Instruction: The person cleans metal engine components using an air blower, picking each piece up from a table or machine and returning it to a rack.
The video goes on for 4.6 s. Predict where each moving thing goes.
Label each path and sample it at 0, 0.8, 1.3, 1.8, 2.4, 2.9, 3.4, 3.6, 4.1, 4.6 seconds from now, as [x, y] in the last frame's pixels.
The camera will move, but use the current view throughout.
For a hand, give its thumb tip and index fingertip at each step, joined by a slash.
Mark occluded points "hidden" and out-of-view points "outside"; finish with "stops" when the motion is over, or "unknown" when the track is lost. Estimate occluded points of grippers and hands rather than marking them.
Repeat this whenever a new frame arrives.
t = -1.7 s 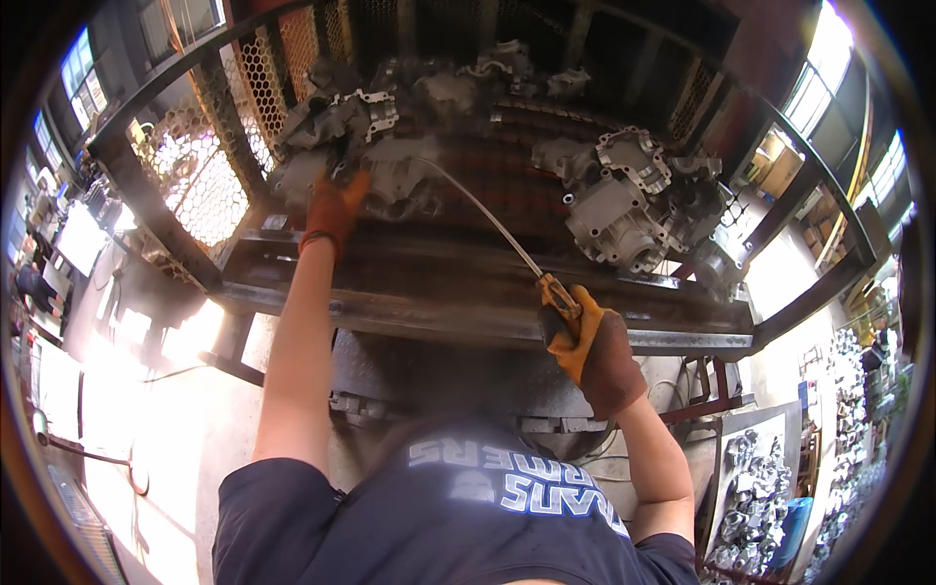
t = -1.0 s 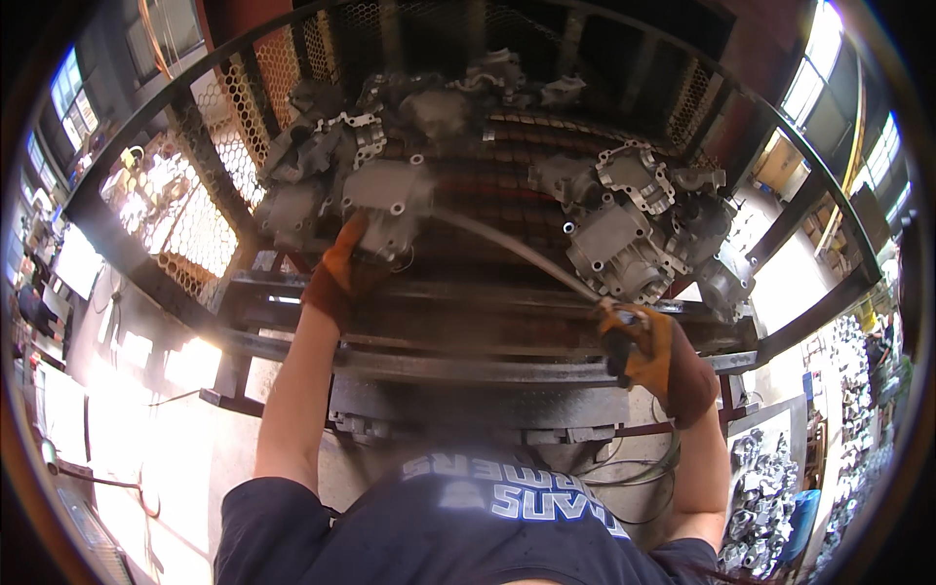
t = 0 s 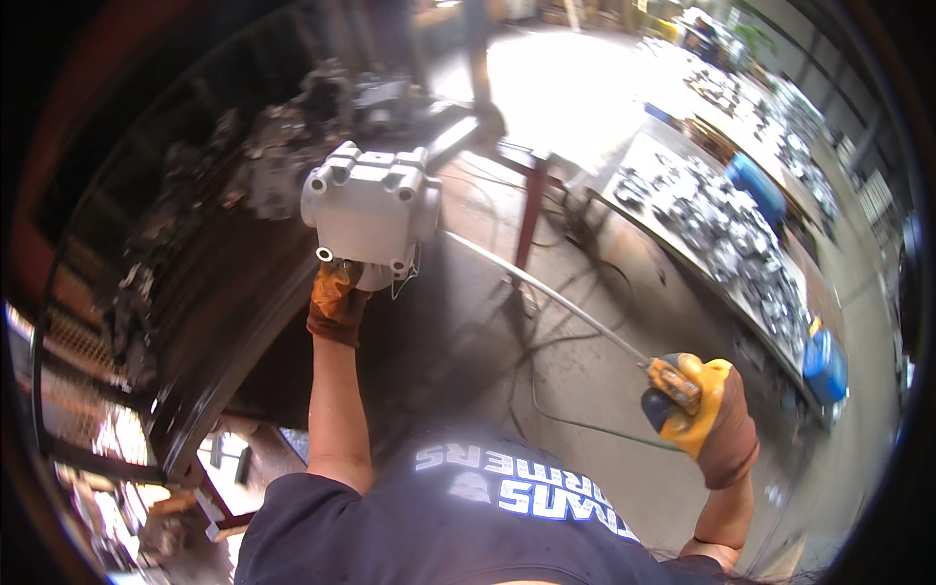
orange air blow gun with long nozzle: [665, 380] [783, 450] [760, 395] [755, 352] [747, 380] [800, 267] [774, 232] [774, 236] hidden hidden
grey metal engine casing: [370, 209] [710, 312] [709, 270] [706, 250] [722, 249] [714, 258] hidden hidden hidden hidden
left hand: [370, 269]/[367, 245] [686, 322]/[690, 288] [692, 262]/[699, 271] [693, 243]/[699, 253] [711, 239]/[715, 246] [708, 247]/[703, 259] [662, 280]/[649, 275] [621, 304]/[602, 301] [555, 346]/[533, 358] [398, 140]/[362, 149]
right hand: [653, 398]/[662, 381] [744, 473]/[754, 472] [734, 425]/[732, 422] [730, 382]/[733, 371] [736, 390]/[737, 389] [791, 292]/[793, 289] [768, 254]/[768, 246] [769, 260]/[772, 256] [707, 204]/[708, 194] [609, 170]/[573, 150]

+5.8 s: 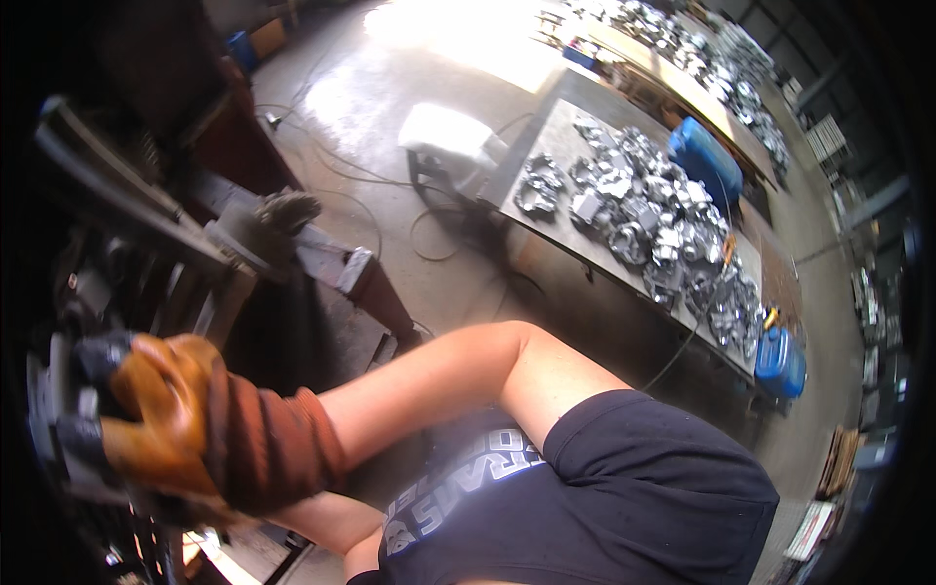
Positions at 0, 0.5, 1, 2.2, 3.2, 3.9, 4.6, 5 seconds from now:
grey metal engine casing: [70, 417] [523, 168] [643, 191] hidden hidden hidden hidden hidden
grey metal engine casing: hidden hidden hidden [105, 429] [140, 385] [630, 214] [668, 211] hidden
left hand: [158, 384]/[130, 406] [484, 192]/[455, 171] [484, 287]/[473, 271] [111, 467]/[116, 490] [185, 416]/[130, 451] [565, 234]/[564, 201] [495, 312]/[476, 291] [452, 319]/[433, 301]
right hand: [183, 450]/[151, 384] [565, 161]/[542, 148] [636, 206]/[641, 200] [127, 415]/[123, 402] [217, 364]/[172, 308] [648, 247]/[640, 239] [669, 210]/[666, 216] [567, 184]/[556, 176]

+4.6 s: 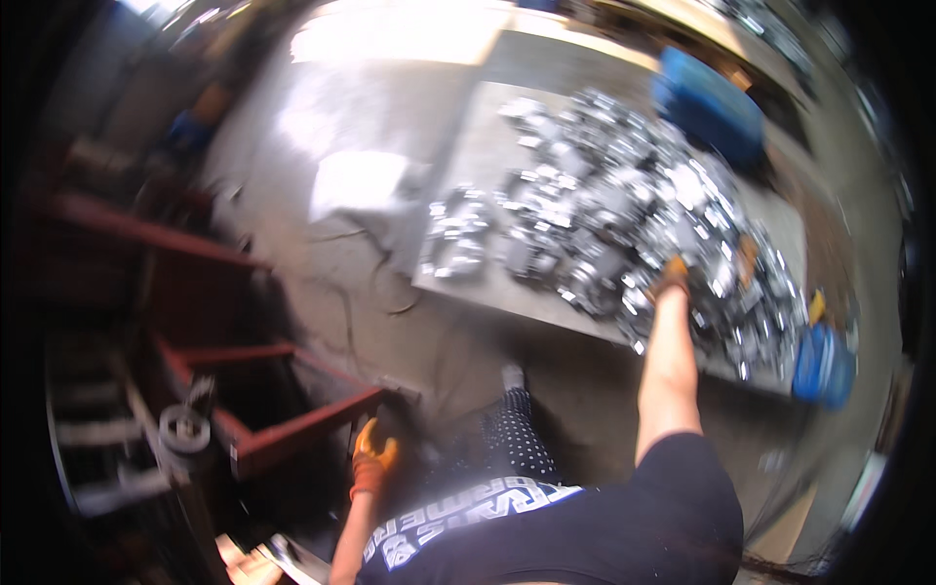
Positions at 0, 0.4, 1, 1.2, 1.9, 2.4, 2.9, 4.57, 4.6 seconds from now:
grey metal engine casing: hidden hidden [117, 471] [120, 452] [111, 463] [140, 519] [150, 498] [158, 536] [160, 531]
grey metal engine casing: hidden hidden [145, 513] [145, 513] [145, 513] [147, 493] [163, 463] [306, 536] [324, 532]
left hand: [393, 439]/[374, 418] [329, 470]/[313, 454] [192, 539]/[181, 542] [152, 515]/[140, 519] [129, 481]/[120, 480] [149, 511]/[143, 509] [161, 505]/[153, 504] [199, 573]/[179, 536] [202, 565]/[183, 529]
right hand: [669, 241]/[668, 243] [428, 317]/[415, 305] [133, 486]/[129, 462] [142, 469]/[137, 441] [135, 476]/[125, 456] [154, 474]/[140, 452] [165, 432]/[158, 419] [361, 544]/[330, 522] [385, 544]/[354, 520]

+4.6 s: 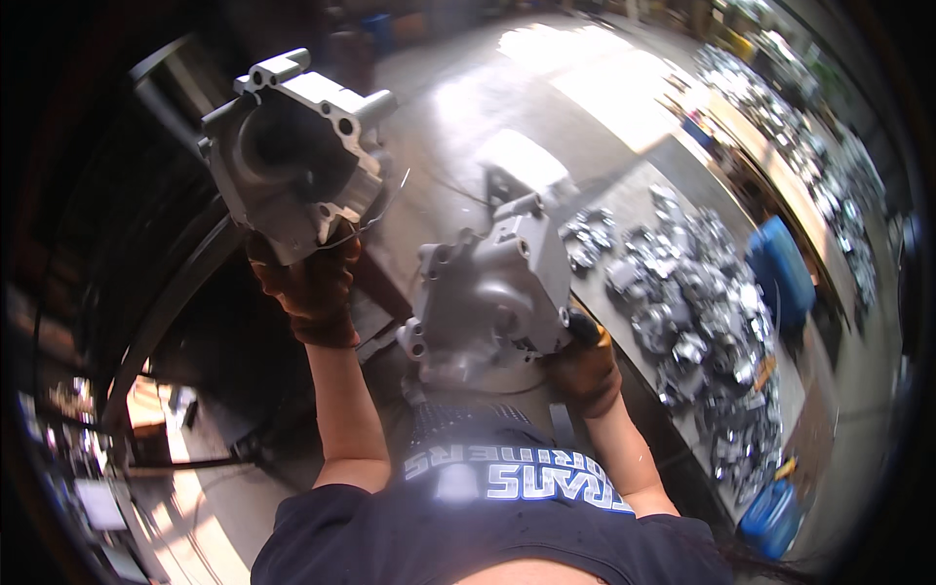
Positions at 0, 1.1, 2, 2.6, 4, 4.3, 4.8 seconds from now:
grey metal engine casing: [295, 154] [763, 277] [741, 293] [732, 283] [739, 275] [750, 272] [723, 284]
grey metal engine casing: [487, 300] [743, 347] [752, 340] stops
left hand: [280, 234]/[291, 195] [725, 295]/[726, 278] [718, 284]/[720, 294] [710, 282]/[709, 296] [716, 283]/[716, 286] [725, 276]/[727, 281] [704, 278]/[698, 297]
right hand: [536, 343]/[536, 299] [753, 384]/[749, 372] [749, 335]/[752, 333] [738, 313]/[737, 315] [737, 306]/[733, 305] [738, 303]/[735, 303] [745, 377]/[746, 381]

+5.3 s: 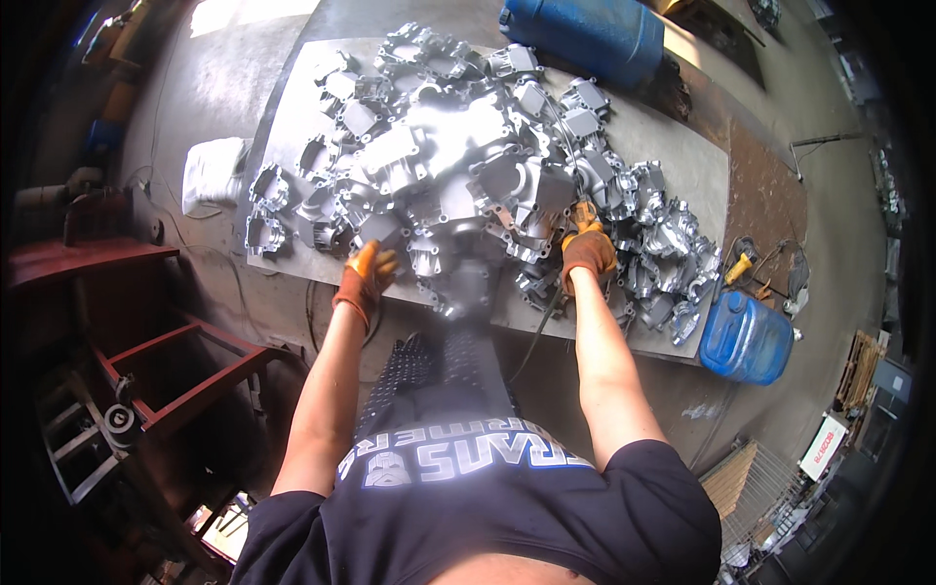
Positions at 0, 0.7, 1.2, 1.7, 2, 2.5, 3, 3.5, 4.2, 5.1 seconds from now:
orange air blow gun with long nozzle: [584, 216] [461, 420] [474, 279] [486, 229] [489, 278] [495, 353] [492, 406] [247, 471] [124, 502] [135, 521]
grey metal engine casing: hidden hidden hidden hidden hidden hidden hidden hidden [124, 503] [117, 473]
left hand: [375, 237]/[382, 240] [404, 361]/[457, 350] [319, 362]/[321, 350] [294, 431]/[296, 430] [295, 425]/[296, 423] [287, 427]/[288, 423] [294, 464]/[295, 460] [288, 469]/[288, 463] [134, 502]/[130, 509] [121, 477]/[120, 488]
right hand: [577, 241]/[583, 246] [499, 430]/[505, 407] [487, 276]/[508, 260] [481, 221]/[502, 218] [479, 279]/[500, 277] [516, 348]/[527, 343] [493, 398]/[502, 385] [271, 461]/[260, 444] [132, 492]/[123, 487] [142, 513]/[136, 511]

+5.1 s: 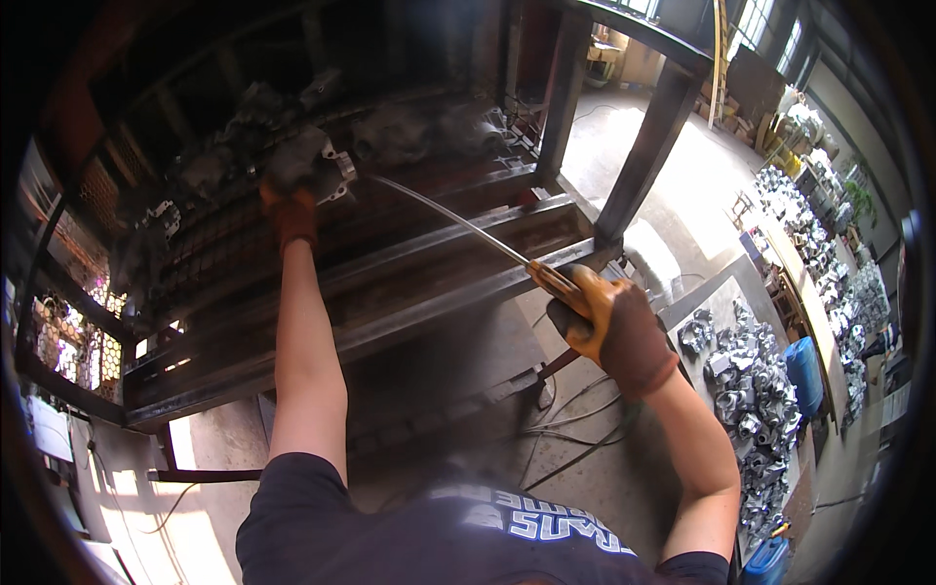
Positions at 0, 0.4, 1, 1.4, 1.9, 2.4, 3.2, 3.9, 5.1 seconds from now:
orange air blow gun with long nozzle: [550, 279] [678, 387] outside outside outside outside outside [764, 528] [698, 443]
grey metal engine casing: [310, 165] [431, 148] [713, 414] [732, 504] [723, 509] [734, 512] [784, 477] hidden hidden
left hand: [302, 176]/[268, 167] [411, 174]/[375, 140] [702, 427]/[719, 427] [721, 510]/[722, 522] [715, 505]/[716, 503] [731, 503]/[736, 492] [775, 479]/[785, 466] [723, 466]/[727, 454] [498, 159]/[486, 119]
right hand: [570, 311]/[577, 291] [685, 426]/[703, 389] outside outside outside outside outside [756, 533]/[756, 539] [694, 451]/[700, 437]

